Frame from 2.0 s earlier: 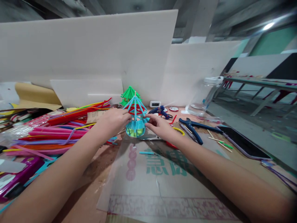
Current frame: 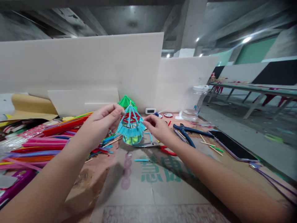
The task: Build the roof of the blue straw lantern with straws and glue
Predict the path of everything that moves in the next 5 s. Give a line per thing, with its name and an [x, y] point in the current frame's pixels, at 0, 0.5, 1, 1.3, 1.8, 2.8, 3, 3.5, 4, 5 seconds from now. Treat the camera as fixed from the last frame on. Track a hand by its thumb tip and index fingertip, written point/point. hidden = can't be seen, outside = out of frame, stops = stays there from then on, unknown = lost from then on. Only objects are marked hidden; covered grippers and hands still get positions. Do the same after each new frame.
red and yellow handled scissors: [159, 146] [159, 146] [159, 146] [159, 146] [159, 146] [159, 146] [159, 146] [159, 146] [159, 146] [164, 154]
left hand: [123, 109]/[121, 117] [134, 115]/[138, 117] [136, 118]/[141, 115] [135, 116]/[139, 113] [141, 121]/[148, 127] [112, 117]/[109, 103] [118, 124]/[118, 110] [125, 127]/[126, 115] [123, 119]/[124, 112] [134, 131]/[126, 111]
right hand: [143, 122]/[143, 123] [140, 126]/[135, 113] [146, 122]/[139, 122] [139, 130]/[133, 126] [145, 120]/[141, 121] [147, 119]/[144, 120] [145, 123]/[145, 121] [145, 128]/[149, 127] [155, 141]/[155, 140] [167, 156]/[164, 152]

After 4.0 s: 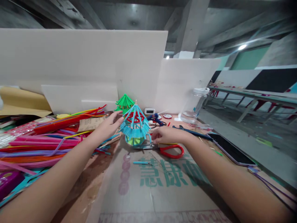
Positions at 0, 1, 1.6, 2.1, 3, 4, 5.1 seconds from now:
blue straw lantern: [135, 126] [133, 128] [129, 126] [127, 125] [133, 126] [130, 135] [143, 142]
red and yellow handled scissors: [157, 147] [166, 158] [171, 155] stops
left hand: [123, 119]/[123, 112] [134, 133]/[126, 111] [131, 131]/[123, 109] [130, 130]/[123, 109] [134, 132]/[128, 110] [128, 128]/[129, 123] [136, 123]/[137, 121]
right hand: [155, 143]/[155, 142] [167, 159]/[164, 155] [153, 135]/[150, 133] [147, 137]/[146, 134] [122, 162]/[122, 158] [141, 142]/[139, 137] [148, 140]/[144, 139]

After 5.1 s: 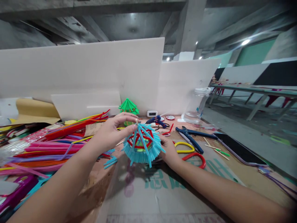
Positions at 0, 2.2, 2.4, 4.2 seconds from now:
blue straw lantern: [143, 144] [131, 141] [130, 141] [149, 130]
right hand: [150, 143]/[147, 141] [146, 145]/[147, 143] [145, 150]/[143, 150] [172, 130]/[173, 129]

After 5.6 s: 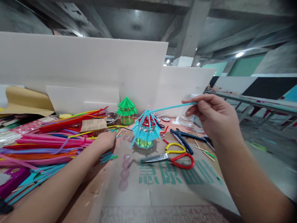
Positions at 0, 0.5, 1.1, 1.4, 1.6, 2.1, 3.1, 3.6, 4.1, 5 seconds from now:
long blue straw: [160, 110] [156, 130] [144, 129] [157, 130] [160, 130] [161, 130] [220, 140] [190, 140] [173, 122] [186, 135]
left hand: [116, 142]/[116, 140] [112, 133]/[110, 135] [147, 129]/[146, 139] [150, 139]/[146, 148] [148, 143]/[142, 150] [142, 135]/[140, 142] [134, 128]/[132, 133] [155, 107]/[151, 109] [154, 109]/[151, 113] [154, 110]/[153, 111]
right hand: [197, 101]/[194, 100] [191, 106]/[189, 102] [160, 122]/[153, 120] [160, 123]/[153, 128] [165, 121]/[159, 126] [193, 100]/[183, 105] [228, 89]/[220, 89] [172, 118]/[171, 121] [160, 104]/[160, 108] [171, 113]/[169, 115]

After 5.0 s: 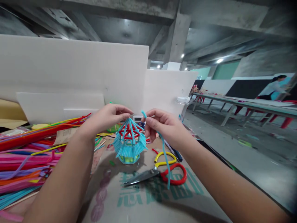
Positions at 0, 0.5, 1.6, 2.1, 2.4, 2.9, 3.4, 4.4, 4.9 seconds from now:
long blue straw: [163, 144] [167, 156] outside [94, 220] [82, 214] [105, 183] [147, 191] hidden [120, 193]
left hand: [132, 116]/[134, 116] [134, 116]/[133, 118] [156, 111]/[145, 106] [128, 130]/[128, 132] [129, 128]/[128, 127] [118, 128]/[120, 130] [128, 112]/[131, 113] unknown
right hand: [145, 119]/[145, 121] [142, 128]/[147, 134] [84, 198]/[84, 210] outside [39, 222]/outside [108, 185]/[110, 197] [116, 179]/[118, 185] [59, 192]/[30, 202] outside

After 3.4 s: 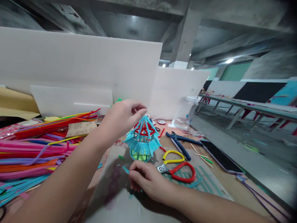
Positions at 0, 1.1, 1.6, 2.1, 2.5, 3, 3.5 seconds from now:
long blue straw: [160, 186] hidden [134, 186] [134, 186] [134, 186] [115, 191] [135, 183]
right hand: [128, 172]/[131, 178] [81, 179]/[56, 186] outside outside outside [95, 205]/[91, 206] [142, 185]/[137, 185]

